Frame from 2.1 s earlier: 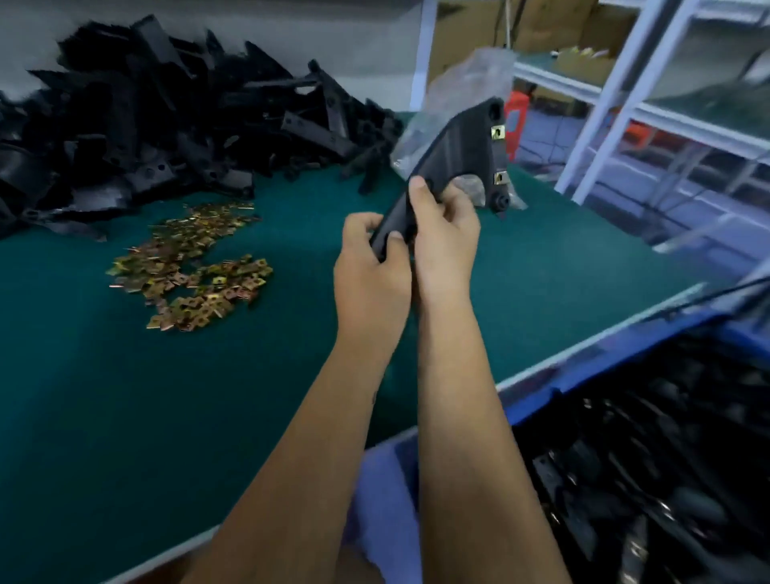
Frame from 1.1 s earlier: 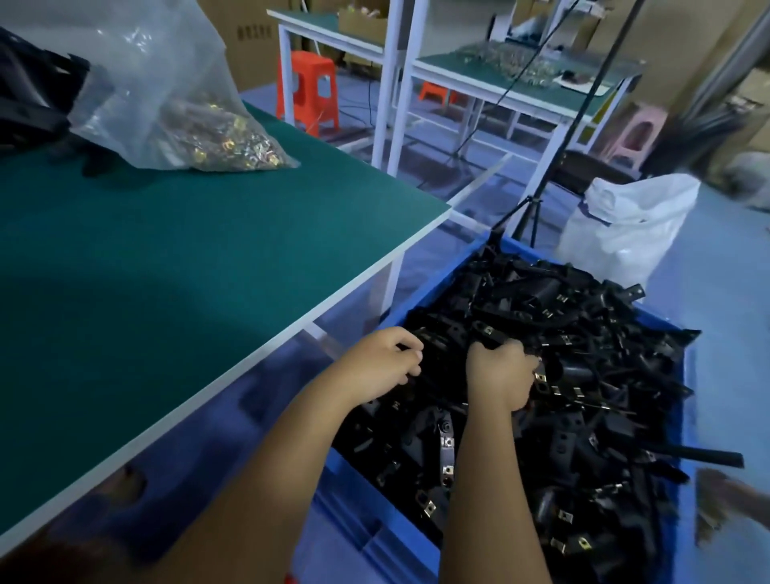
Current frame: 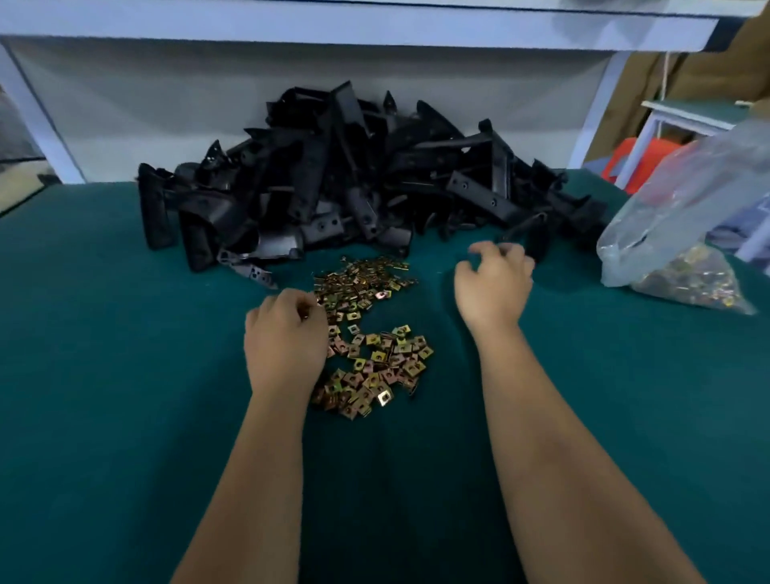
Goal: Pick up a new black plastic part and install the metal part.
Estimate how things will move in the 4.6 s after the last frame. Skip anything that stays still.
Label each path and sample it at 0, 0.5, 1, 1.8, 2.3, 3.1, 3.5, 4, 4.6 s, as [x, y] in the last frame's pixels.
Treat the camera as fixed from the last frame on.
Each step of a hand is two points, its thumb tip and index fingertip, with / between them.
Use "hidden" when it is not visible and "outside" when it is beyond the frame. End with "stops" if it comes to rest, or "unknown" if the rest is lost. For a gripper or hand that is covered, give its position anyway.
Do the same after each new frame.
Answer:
black plastic bracket: [529, 231] [527, 228] [389, 217] [283, 241] [358, 282] [264, 269] [217, 290] [230, 287] [264, 290]
pile of brass metal clips: [367, 337] [367, 337] [367, 337] [367, 337] [367, 337] [367, 337] [332, 345] [337, 309] [330, 343]
left hand: [311, 305]/[319, 300] [320, 306]/[319, 295] [322, 282]/[342, 272] [298, 290]/[297, 258] [318, 298]/[337, 280] [290, 264]/[281, 249] [240, 286]/[229, 287] [253, 281]/[258, 285] [291, 288]/[292, 288]
right hand: [470, 262]/[472, 247] [524, 253]/[531, 238] [411, 269]/[413, 235] [368, 307]/[373, 278] [393, 267]/[382, 264] [367, 266]/[358, 259] [309, 418]/[347, 304] [306, 329]/[343, 274] [338, 335]/[337, 328]

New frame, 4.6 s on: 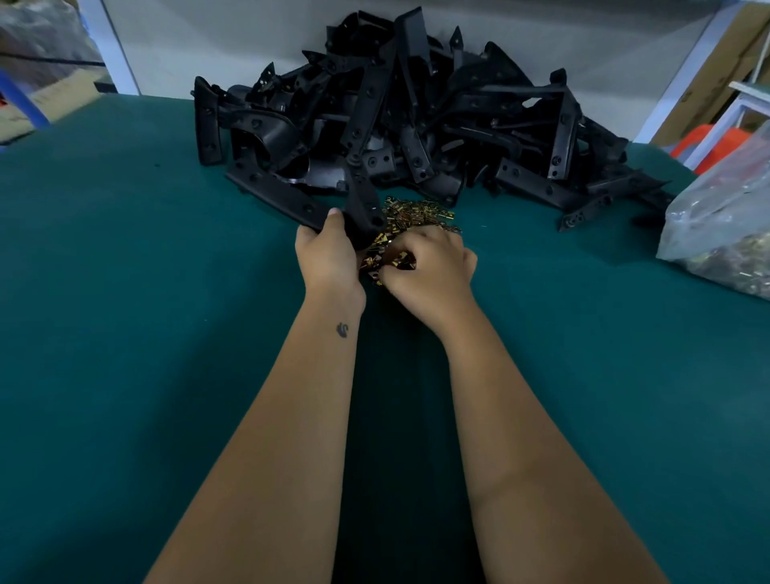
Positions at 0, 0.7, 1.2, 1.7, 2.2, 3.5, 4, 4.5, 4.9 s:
black plastic bracket: [315, 211] [315, 212] [348, 202] [353, 204] [352, 204] [358, 205] [363, 206] [368, 205] [342, 196]
small brass metal clip: hidden hidden [422, 212] [425, 205] [422, 214] [415, 218] [420, 219] [419, 218] [393, 198]
left hand: [339, 216]/[341, 215] [339, 217]/[338, 218] [360, 210]/[362, 210] [367, 209]/[368, 209] [367, 210]/[369, 210] [383, 197]/[374, 202] [390, 196]/[382, 197] [395, 199]/[389, 199] [360, 194]/[363, 195]
right hand: [380, 268]/[380, 261] [371, 267]/[381, 257] [420, 217]/[423, 211] [426, 216]/[427, 198] [419, 225]/[429, 197] [412, 224]/[424, 193] [418, 222]/[431, 196] [412, 221]/[427, 197] [425, 212]/[427, 198]

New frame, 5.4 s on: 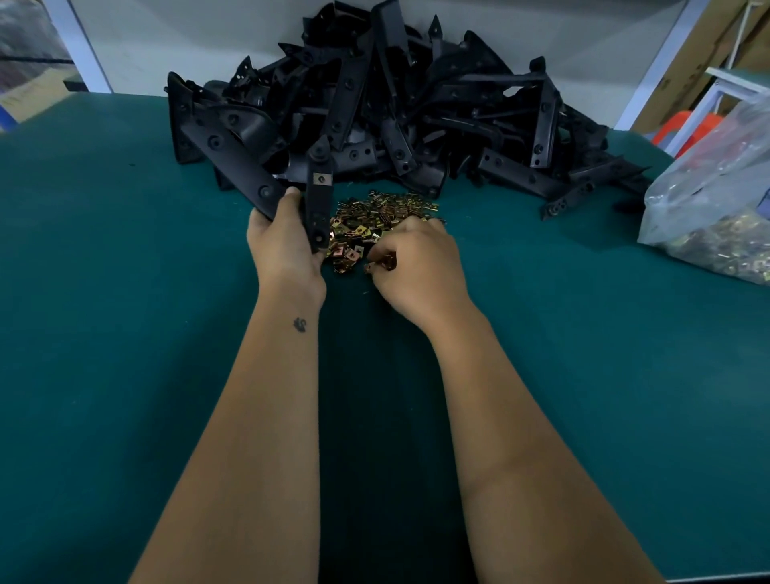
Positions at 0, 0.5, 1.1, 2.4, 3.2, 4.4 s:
black plastic bracket: [279, 193] [304, 197] [317, 198] [316, 196] [320, 194] [329, 198]
small brass metal clip: [322, 179] [349, 180] [367, 181] [364, 174] [370, 174] [381, 186]
small brass metal clip: hidden [378, 214] [391, 204] [378, 214] [381, 214] [378, 222]
left hand: [293, 197]/[294, 201] [321, 198]/[320, 198] [334, 199]/[335, 198] [334, 199]/[338, 195] [339, 194]/[342, 191] [342, 193]/[344, 195]
right hand: [369, 260]/[367, 255] [387, 225]/[373, 199] [393, 214]/[392, 200] [380, 219]/[381, 214] [381, 217]/[385, 215] [372, 226]/[385, 209]

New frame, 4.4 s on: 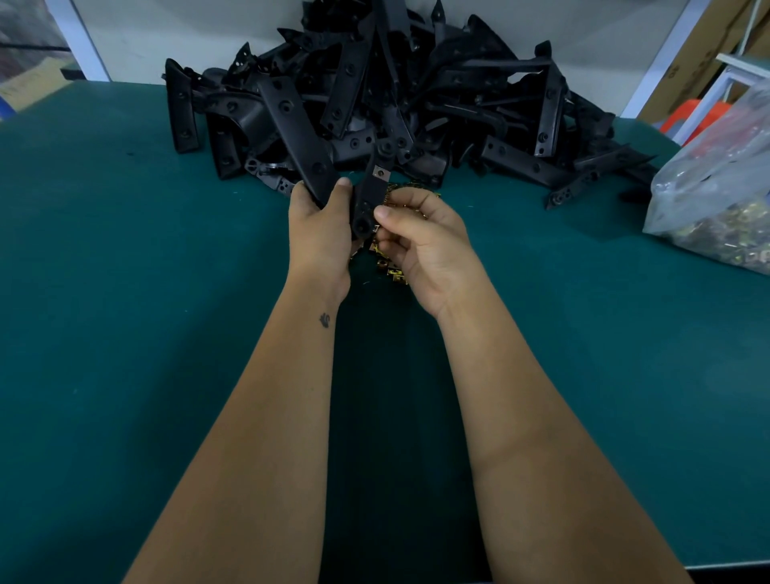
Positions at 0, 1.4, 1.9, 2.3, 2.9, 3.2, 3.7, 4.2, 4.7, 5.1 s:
black plastic bracket: [328, 187] [339, 188] [342, 190] [331, 178] [348, 187] [341, 184] [313, 166] [315, 164] [319, 164] [331, 169]
small brass metal clip: [381, 173] [386, 185] [390, 188] [384, 173] [398, 183] [390, 175] [359, 152] [368, 150] [374, 152] [385, 166]
left hand: [342, 181]/[344, 183] [352, 185]/[351, 192] [356, 189]/[355, 192] [344, 175]/[342, 183] [364, 186]/[365, 192] [358, 182]/[364, 187] [325, 173]/[323, 157] [327, 173]/[324, 151] [331, 170]/[320, 147] [343, 178]/[334, 155]
right hand: [372, 214]/[386, 197] [369, 224]/[413, 217] [372, 228]/[419, 216] [371, 213]/[420, 215] [372, 218]/[422, 213] [365, 213]/[412, 210] [362, 189]/[369, 205] [348, 195]/[375, 209] [363, 192]/[381, 218] [358, 186]/[390, 177]

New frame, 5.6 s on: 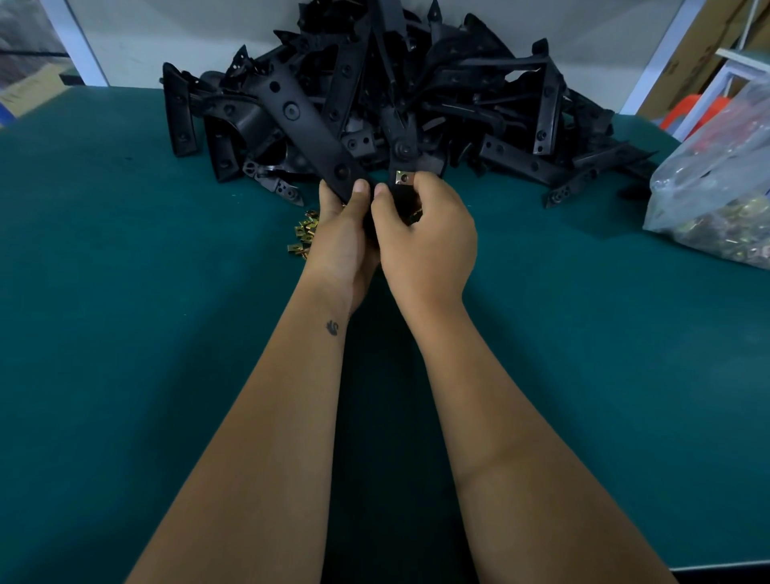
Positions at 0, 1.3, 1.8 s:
black plastic bracket: [349, 176] [333, 160] [373, 179]
small brass metal clip: [404, 178] [397, 142] [410, 120]
small brass metal clip: hidden [408, 185] [438, 146]
left hand: [364, 186]/[351, 157] [349, 173]/[351, 163] [354, 181]/[350, 184]

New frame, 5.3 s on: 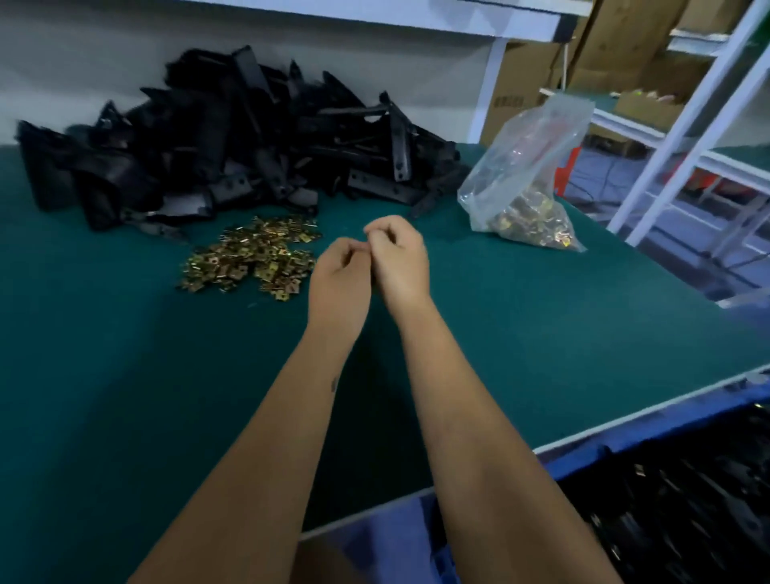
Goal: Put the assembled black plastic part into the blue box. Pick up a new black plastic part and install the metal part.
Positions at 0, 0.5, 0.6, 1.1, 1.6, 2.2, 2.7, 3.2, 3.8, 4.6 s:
black plastic bracket: [302, 199] [302, 199] [302, 199] [313, 189] [327, 205] [212, 201] [148, 227] [165, 227] [190, 223] [202, 223]
left hand: [359, 254]/[376, 263] [293, 240]/[309, 240] [286, 238]/[303, 235] [285, 232]/[297, 224] [266, 230]/[277, 220] [230, 216]/[253, 213] [176, 225]/[177, 215] [198, 228]/[194, 219] [227, 217]/[220, 216] [262, 229]/[216, 212]

